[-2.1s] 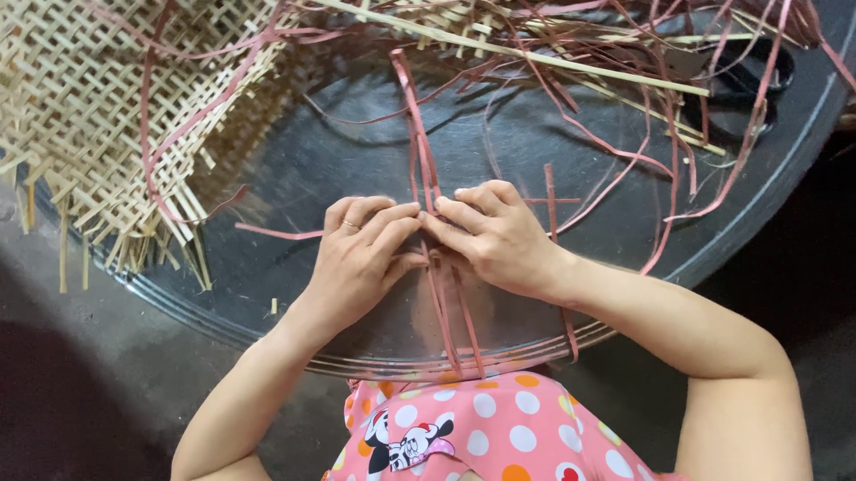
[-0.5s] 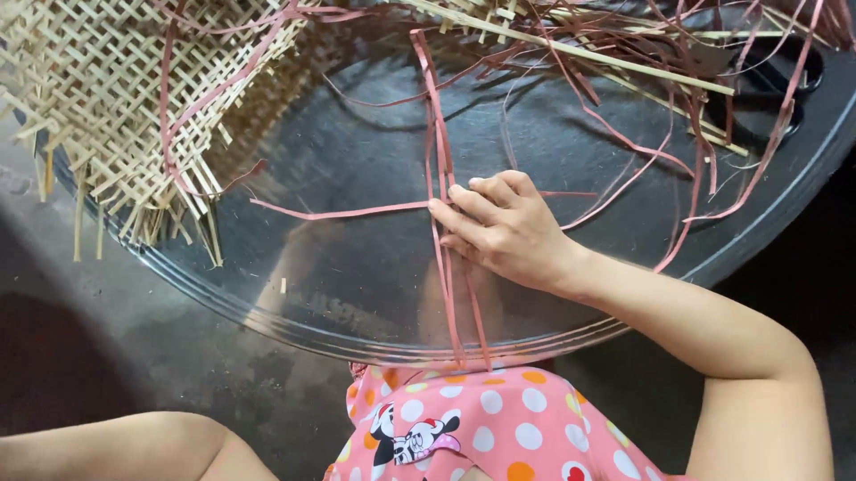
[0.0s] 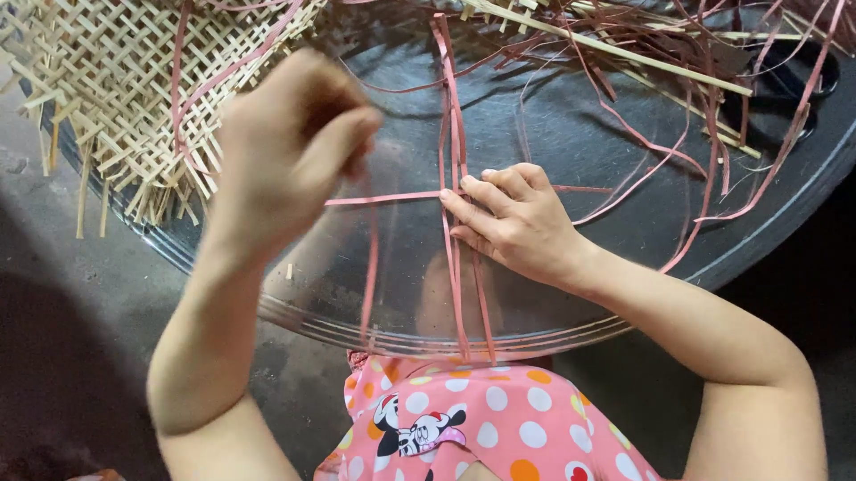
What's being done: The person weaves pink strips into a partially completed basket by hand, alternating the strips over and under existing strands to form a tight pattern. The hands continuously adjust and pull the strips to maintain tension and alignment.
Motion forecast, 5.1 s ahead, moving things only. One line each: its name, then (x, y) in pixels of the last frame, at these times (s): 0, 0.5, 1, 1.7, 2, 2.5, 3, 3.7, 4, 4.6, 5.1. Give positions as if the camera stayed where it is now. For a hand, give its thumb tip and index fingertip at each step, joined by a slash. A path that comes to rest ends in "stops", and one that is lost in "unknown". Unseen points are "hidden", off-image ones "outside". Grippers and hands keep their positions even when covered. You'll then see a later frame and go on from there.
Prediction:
thin pink strip: (372, 261) (421, 220) (424, 229) (409, 225) (334, 217) (324, 207) (317, 202) (320, 194) (319, 174) (382, 220) (369, 239)
left hand: (364, 114)/(356, 125) (416, 68)/(410, 44) (444, 280)/(435, 253) (414, 236)/(413, 226) (335, 235)/(346, 211) (328, 214)/(335, 211) (329, 207)/(330, 202) (316, 209)/(340, 217) (345, 177)/(340, 177) (426, 174)/(425, 162) (405, 170)/(417, 158)

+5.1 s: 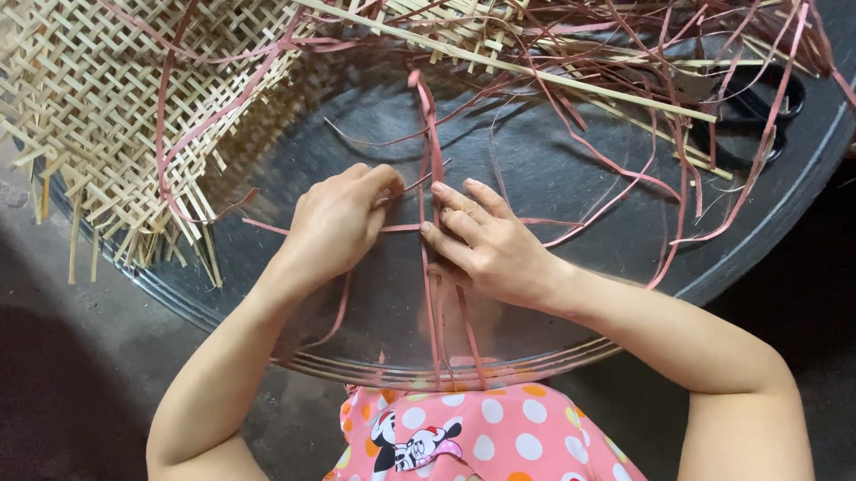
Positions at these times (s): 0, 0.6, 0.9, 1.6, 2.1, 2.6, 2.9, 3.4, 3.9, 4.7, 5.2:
thin pink strip: (349, 274) (355, 273) (350, 272) (338, 275) (337, 272) (369, 242) (350, 228) (310, 201) hidden hidden hidden
flat pink strip: hidden hidden hidden hidden hidden hidden hidden hidden hidden (479, 88) (427, 141)
left hand: (382, 204)/(394, 192) (380, 209)/(395, 197) (377, 205)/(394, 190) (373, 198)/(388, 184) (397, 180)/(407, 170) (387, 124)/(409, 61) (358, 97)/(365, 85) (332, 20)/outside outside (421, 90)/(413, 98) unknown

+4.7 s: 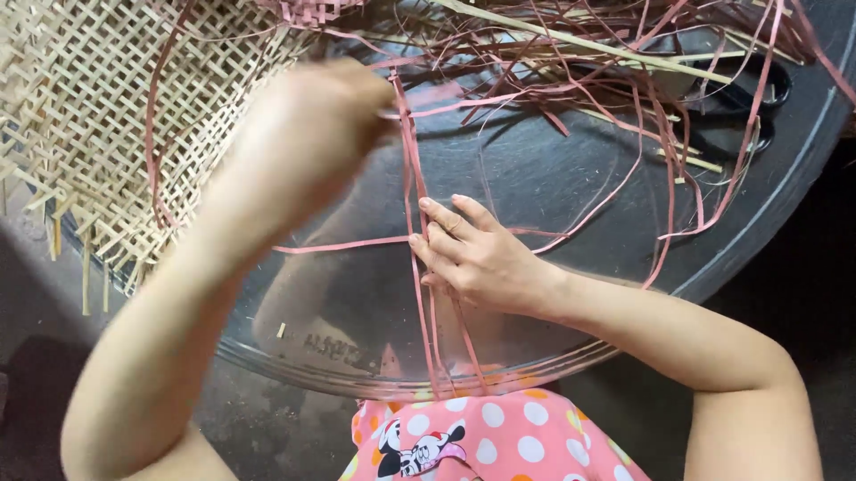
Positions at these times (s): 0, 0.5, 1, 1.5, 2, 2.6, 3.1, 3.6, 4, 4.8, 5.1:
flat pink strip: (448, 107) (396, 165) (324, 243) (347, 270) (365, 249) (358, 229) (364, 223) (348, 228) (323, 246) (304, 216) (327, 247)

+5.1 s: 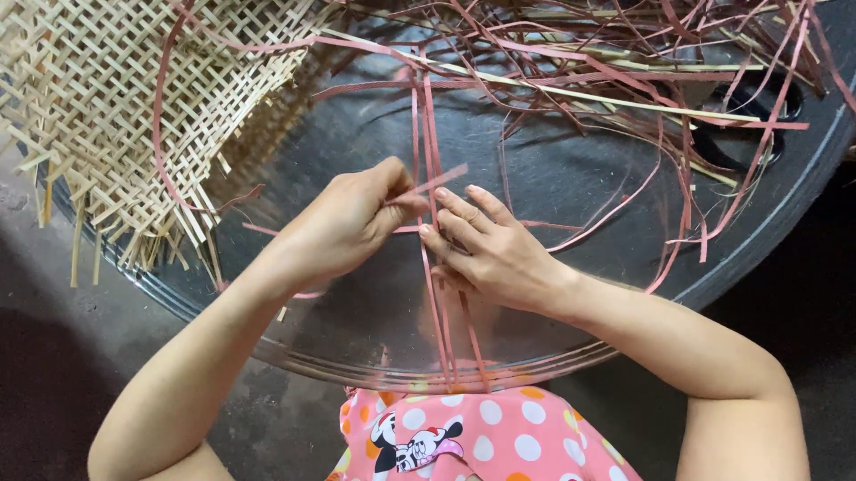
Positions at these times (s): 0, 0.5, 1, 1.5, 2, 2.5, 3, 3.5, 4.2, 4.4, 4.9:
flat pink strip: (341, 227) (312, 259) (252, 237) (264, 225) (244, 216) (266, 182) (296, 175) (306, 179) (328, 165) (338, 169) (389, 191)
left hand: (425, 197)/(409, 206) (406, 222)/(400, 227) (367, 204)/(369, 209) (374, 185)/(375, 191) (345, 173)/(351, 173) (368, 165)/(373, 164) (402, 166)/(403, 170) (384, 193)/(388, 175) (405, 180)/(407, 177) (395, 185)/(392, 176) (408, 195)/(406, 191)

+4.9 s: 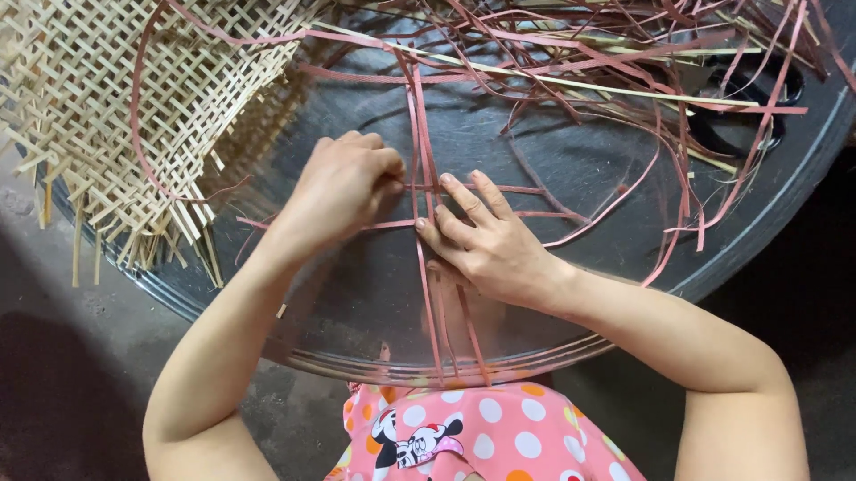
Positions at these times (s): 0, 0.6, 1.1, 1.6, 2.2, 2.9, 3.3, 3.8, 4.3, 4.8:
flat pink strip: (381, 184) (399, 197) (410, 205) (408, 207) (408, 211) (409, 213) (412, 215) (415, 218) stops
left hand: (401, 188)/(398, 184) (397, 199)/(388, 198) (410, 210)/(401, 209) (423, 226)/(425, 208) (422, 225)/(428, 213) (420, 222)/(430, 215) (422, 222)/(429, 220) (419, 227)/(428, 226) (410, 245)/(422, 235) (419, 231)/(423, 237)
right hand: (424, 257)/(421, 227) (421, 258)/(418, 225) (424, 261)/(418, 230) (425, 259)/(423, 221) (447, 222)/(440, 213) (451, 221)/(438, 216) (452, 225)/(436, 218) (453, 225)/(437, 215) (444, 232)/(432, 219) (449, 221)/(439, 213)

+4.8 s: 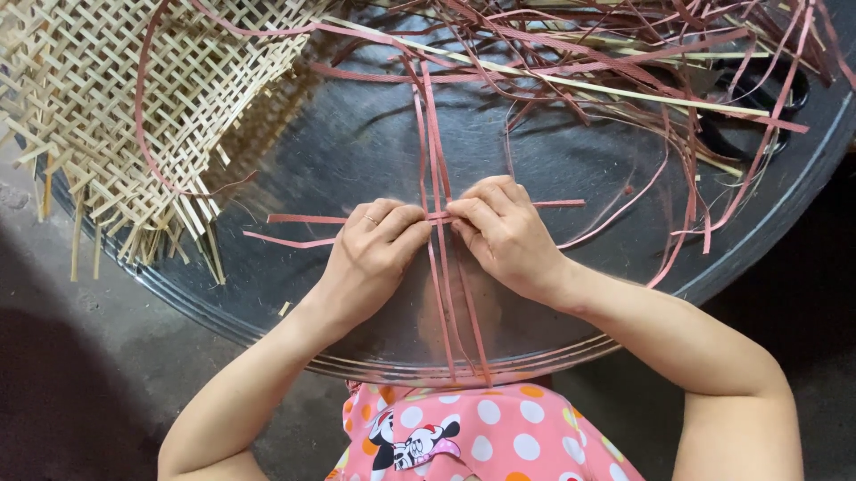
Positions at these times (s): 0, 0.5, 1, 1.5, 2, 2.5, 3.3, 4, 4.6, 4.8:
left hand: (427, 228)/(430, 234) (429, 224)/(428, 235) (431, 225)/(431, 234) (429, 226)/(434, 227) (431, 228)/(438, 228) (433, 227)/(435, 226) (431, 230)/(435, 226) (412, 242)/(430, 224) (425, 223)/(427, 227) (426, 223)/(428, 225)
right hand: (455, 218)/(446, 210) (452, 218)/(449, 211) (450, 218)/(449, 211) (435, 240)/(449, 214) (440, 237)/(449, 212) (452, 235)/(448, 212) (458, 233)/(446, 221) (459, 243)/(441, 226) (453, 234)/(444, 226) (453, 231)/(442, 221)

